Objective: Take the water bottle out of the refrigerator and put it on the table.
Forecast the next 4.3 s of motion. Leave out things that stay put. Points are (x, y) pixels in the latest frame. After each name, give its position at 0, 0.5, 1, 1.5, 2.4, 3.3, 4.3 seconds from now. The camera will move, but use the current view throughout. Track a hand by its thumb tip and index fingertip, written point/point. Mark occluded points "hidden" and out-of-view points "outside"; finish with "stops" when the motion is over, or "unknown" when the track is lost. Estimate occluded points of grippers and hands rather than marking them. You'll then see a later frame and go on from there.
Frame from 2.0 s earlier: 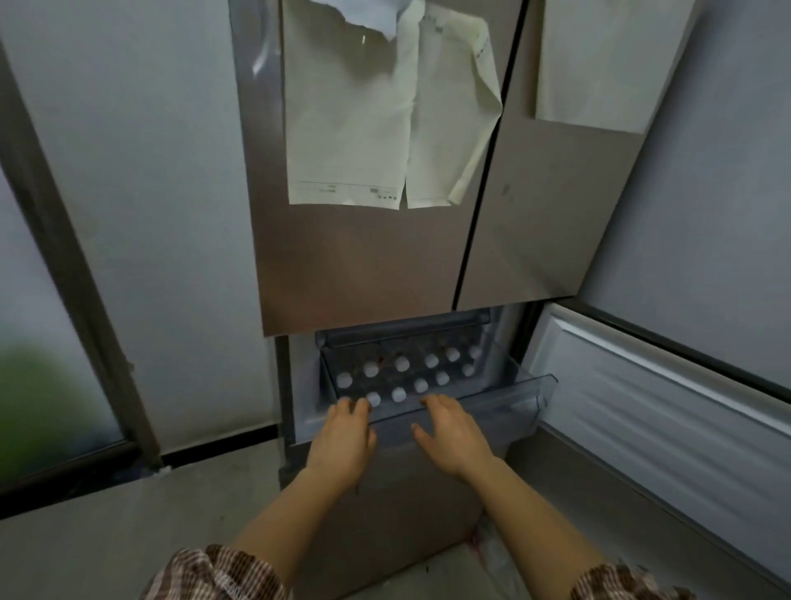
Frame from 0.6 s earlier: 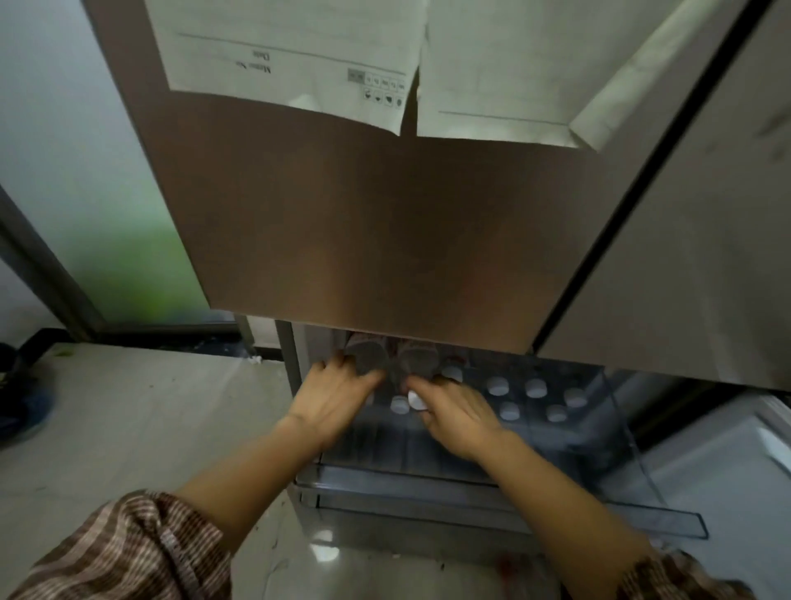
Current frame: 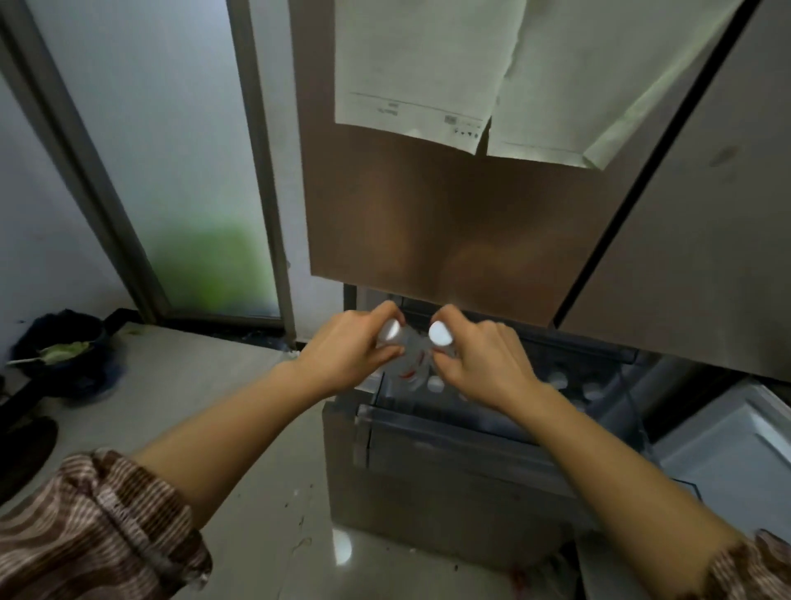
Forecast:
clear water bottle with red label: (400, 351) outside hidden hidden hidden hidden hidden
clear water bottle with red label: (446, 351) (113, 436) hidden hidden hidden hidden hidden
left hand: (408, 344)/(402, 317) (44, 395)/(28, 365) unknown
right hand: (429, 341)/(431, 313) (82, 386)/(114, 334) unknown

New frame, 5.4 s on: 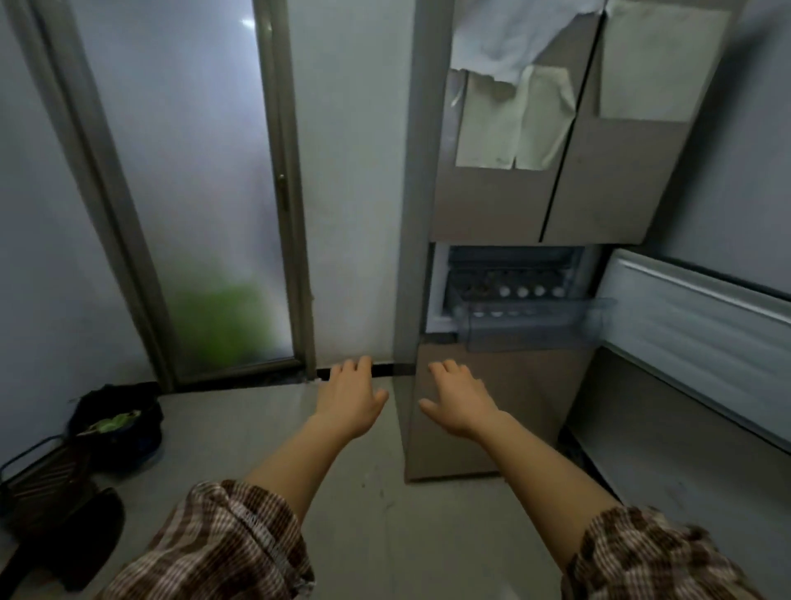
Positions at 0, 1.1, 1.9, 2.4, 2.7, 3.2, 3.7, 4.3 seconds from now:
clear water bottle with red label: hidden (508, 273) (509, 274) (510, 268) (506, 258) (433, 293) outside outside
clear water bottle with red label: hidden (523, 277) (524, 281) (537, 266) (530, 270) (467, 291) (303, 485) outside
left hand: (383, 384)/(368, 364) (515, 288)/(505, 291) (507, 280)/(510, 281) (505, 274)/(503, 283) (489, 268)/(489, 278) (407, 289)/(399, 318) (189, 548)/(161, 587) unknown
right hand: (421, 398)/(429, 365) (528, 291)/(531, 292) (518, 293)/(514, 295) (533, 276)/(534, 277) (538, 271)/(539, 275) (468, 276)/(473, 289) (250, 447)/(276, 445) outside

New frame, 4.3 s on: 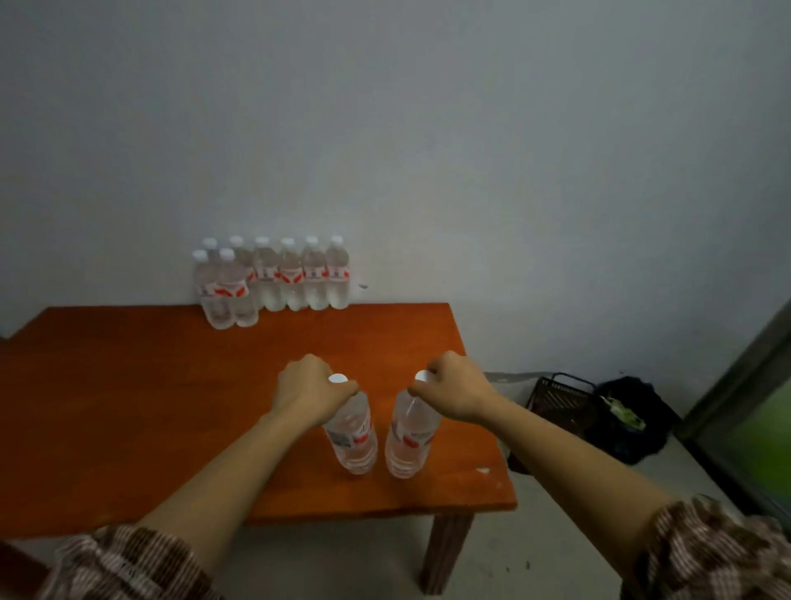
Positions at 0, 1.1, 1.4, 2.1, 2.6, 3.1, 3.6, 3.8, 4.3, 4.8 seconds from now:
clear water bottle with red label: (351, 428) (261, 295) (266, 291) stops
clear water bottle with red label: (412, 428) (292, 298) (292, 291) stops
left hand: (356, 380)/(329, 397) (263, 253)/(247, 264) (269, 250)/(256, 258) (255, 243)/(257, 246) (365, 286)/(370, 284) outside unknown
right hand: (409, 384)/(438, 388) (278, 259)/(285, 264) (278, 255)/(283, 257) (283, 260)/(290, 258) (379, 324)/(402, 310) outside unknown

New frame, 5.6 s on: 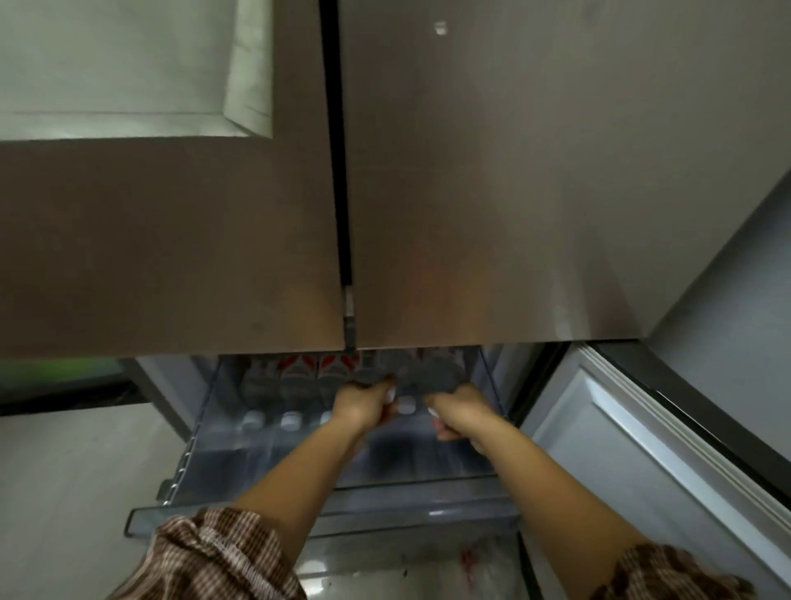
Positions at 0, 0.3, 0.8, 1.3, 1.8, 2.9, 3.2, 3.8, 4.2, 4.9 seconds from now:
clear water bottle with red label: (395, 374) (357, 404) outside hidden hidden hidden hidden hidden hidden hidden
clear water bottle with red label: (440, 377) (429, 396) outside hidden hidden hidden hidden hidden hidden hidden
left hand: (396, 378)/(394, 393) (354, 408)/(349, 432) outside unknown
right hand: (427, 398)/(429, 405) (423, 410)/(432, 411) outside unknown

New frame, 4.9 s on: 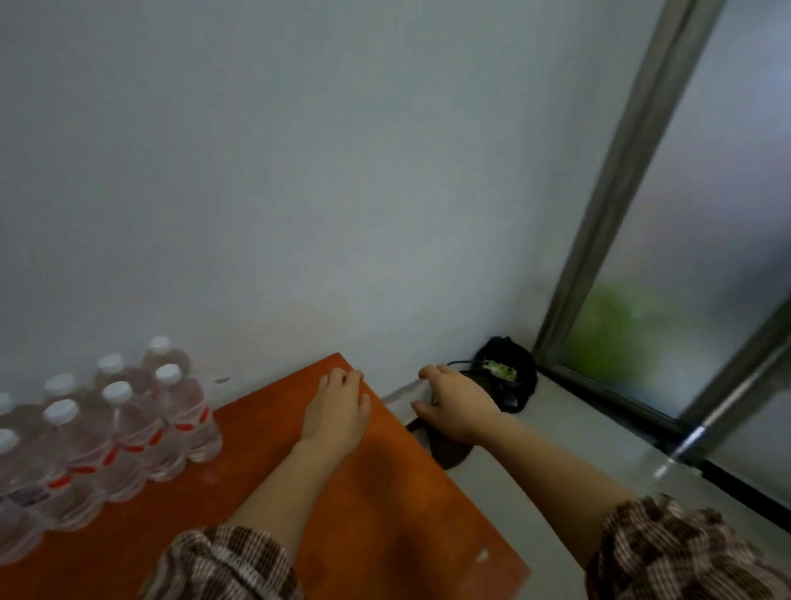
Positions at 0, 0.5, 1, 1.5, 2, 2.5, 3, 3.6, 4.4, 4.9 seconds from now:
left hand: (365, 387)/(360, 367) outside outside outside outside outside outside outside unknown
right hand: (410, 397)/(419, 374) outside outside outside outside outside outside outside unknown

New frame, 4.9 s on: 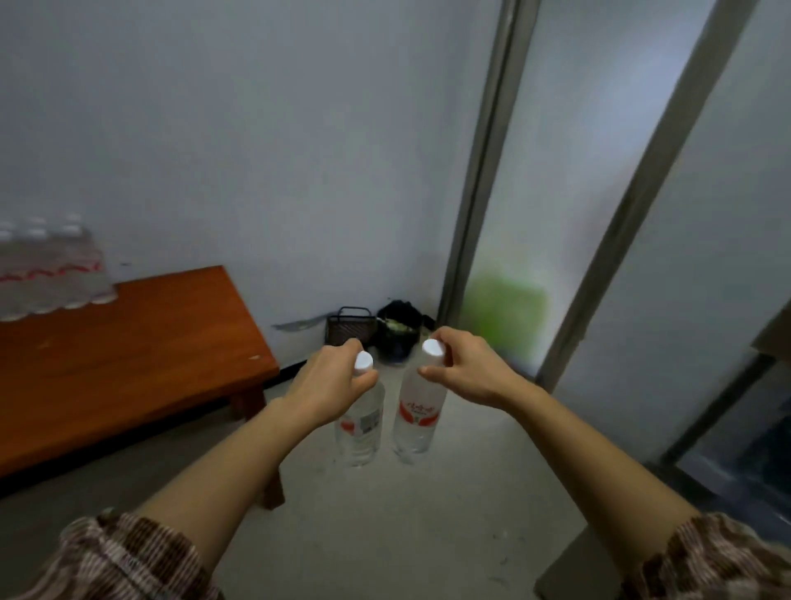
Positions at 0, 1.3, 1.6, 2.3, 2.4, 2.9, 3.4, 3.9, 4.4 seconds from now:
clear water bottle with red label: (360, 413) outside outside outside outside outside outside hidden hidden
clear water bottle with red label: (420, 403) outside outside outside outside outside outside hidden hidden
left hand: (374, 366)/(359, 365) outside outside outside outside outside (14, 270)/(18, 258) (204, 317)/(215, 306) (417, 356)/(426, 343)
right hand: (419, 365)/(426, 350) outside outside outside outside outside (35, 280)/(58, 250) (221, 328)/(252, 302) (427, 392)/(464, 370)

